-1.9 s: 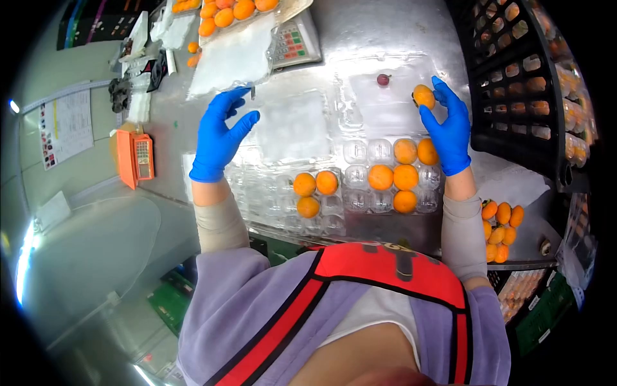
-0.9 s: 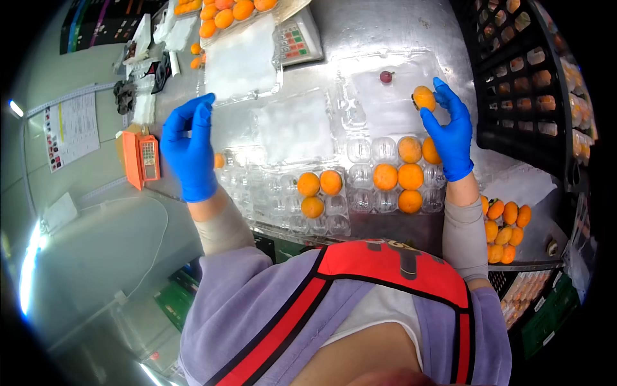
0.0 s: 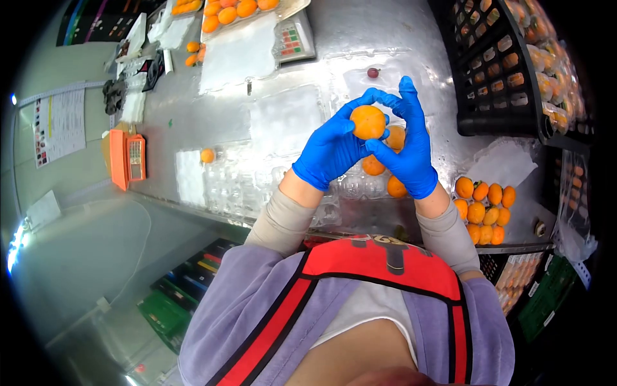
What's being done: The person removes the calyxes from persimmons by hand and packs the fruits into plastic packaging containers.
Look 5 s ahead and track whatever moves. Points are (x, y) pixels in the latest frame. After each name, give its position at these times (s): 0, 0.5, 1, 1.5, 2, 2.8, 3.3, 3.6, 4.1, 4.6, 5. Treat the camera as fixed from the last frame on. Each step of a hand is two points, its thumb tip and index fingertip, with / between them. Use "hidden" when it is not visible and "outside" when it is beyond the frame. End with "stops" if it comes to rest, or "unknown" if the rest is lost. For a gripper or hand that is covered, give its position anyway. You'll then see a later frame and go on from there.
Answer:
orange persimmon: (367, 123) (349, 126) (297, 134) (224, 152) (214, 153) stops
small dark red grape: (373, 73) (373, 73) (373, 73) (373, 73) (373, 73) (373, 73) (373, 73) (368, 69) (371, 106) (359, 187) (348, 241)
left hand: (351, 120)/(372, 96) (352, 143)/(333, 99) (289, 149)/(273, 121) (224, 159)/(202, 152) (224, 175)/(191, 169) (241, 205)/(223, 195) (241, 204)/(223, 193) (243, 203)/(226, 193) (263, 197)/(242, 183) (376, 230)/(384, 216) (353, 238)/(360, 226)
right hand: (371, 140)/(397, 86) (346, 145)/(350, 106) (384, 109)/(385, 85) (379, 113)/(378, 92) (375, 97)/(377, 75) (380, 71)/(383, 52) (382, 69)/(383, 53) (380, 70)/(383, 63) (378, 111)/(372, 97) (378, 228)/(374, 220) (361, 229)/(364, 220)

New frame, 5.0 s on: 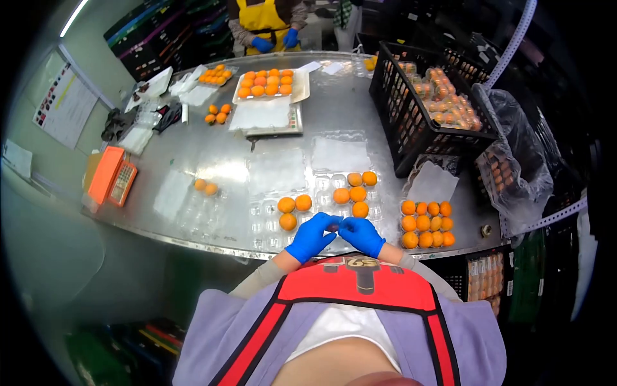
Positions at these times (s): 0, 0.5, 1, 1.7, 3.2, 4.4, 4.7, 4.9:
small dark red grape: (334, 228) (333, 229) (345, 223) (326, 214) (327, 177) (334, 189) stops
left hand: (335, 234)/(340, 221) (335, 235)/(340, 221) (345, 231)/(350, 219) (331, 222)/(332, 207) (328, 190)/(326, 170) (334, 202)/(338, 182) (333, 201)/(336, 187) (331, 202)/(334, 188)
right hand: (339, 231)/(340, 228) (341, 231)/(341, 228) (353, 229)/(344, 220) (332, 215)/(329, 213) (345, 182)/(339, 172) (342, 194)/(340, 189) stops

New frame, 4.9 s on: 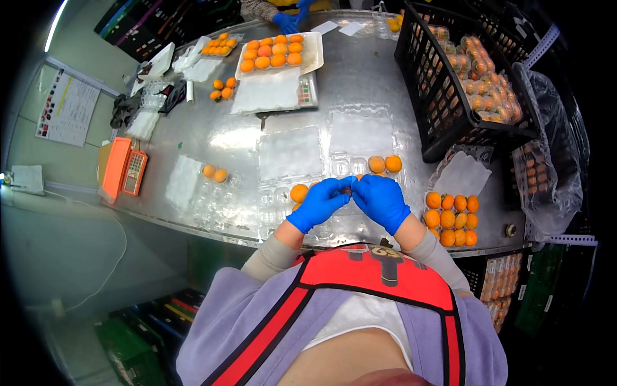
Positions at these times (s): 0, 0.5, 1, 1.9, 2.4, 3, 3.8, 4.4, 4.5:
small dark red grape: (346, 191) (351, 188) (350, 191) (358, 173) (359, 171) (361, 173) (364, 174) stops
left hand: (347, 199)/(351, 182) (351, 195)/(353, 178) (349, 199)/(351, 184) (355, 183)/(356, 164) (360, 181)/(355, 164) (361, 184)/(359, 166) stops
right hand: (356, 193)/(353, 186) (360, 190)/(359, 187) (358, 193)/(362, 190) (373, 177)/(373, 173) (368, 178)/(367, 171) (367, 178)/(369, 178) (372, 179)/(372, 175) stops

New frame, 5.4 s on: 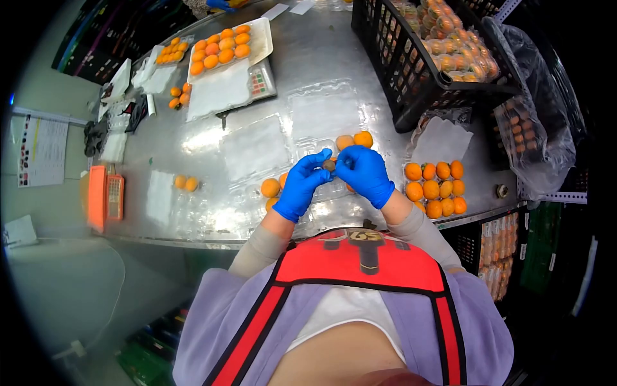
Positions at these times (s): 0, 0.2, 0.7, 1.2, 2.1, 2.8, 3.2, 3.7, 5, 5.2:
small dark red grape: (329, 165) (330, 165) (326, 161) (428, 353) hidden hidden hidden hidden hidden hidden
open clear clamshell of twelve persimmons: (439, 167) (439, 167) (439, 167) (439, 167) (439, 167) (439, 167) (439, 167) (439, 167) (450, 204) (454, 211)
left hand: (326, 174)/(326, 157) (324, 171)/(327, 155) (323, 169)/(322, 146) (368, 347)/(415, 348) (400, 298)/(420, 284) (385, 187)/(392, 169) (400, 196)/(411, 178) (406, 197)/(407, 172) (410, 211)/(407, 198) (418, 213)/(417, 191)
right hand: (333, 166)/(340, 165) (341, 161)/(345, 161) (341, 161)/(342, 159) (363, 164)/(361, 161) (500, 234)/(494, 228) (436, 257)/(438, 249) (443, 260)/(443, 253) (472, 234)/(474, 226) (476, 239)/(471, 231) (484, 249)/(479, 241)

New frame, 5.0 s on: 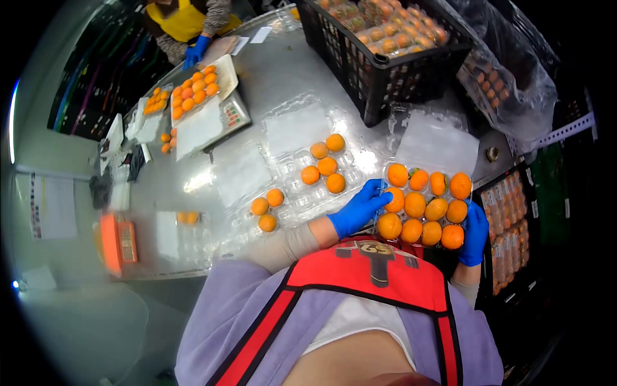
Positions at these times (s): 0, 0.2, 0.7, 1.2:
open clear clamshell of twelve persimmons: (430, 179) (432, 184) (411, 179) (309, 154)
left hand: (388, 196)/(386, 186) (392, 194)/(391, 175) (352, 201)/(370, 188) (264, 178)/(286, 169)
right hand: (471, 207)/(464, 201) (478, 214)/(471, 207) (479, 216)/(469, 206) (368, 142)/(360, 141)

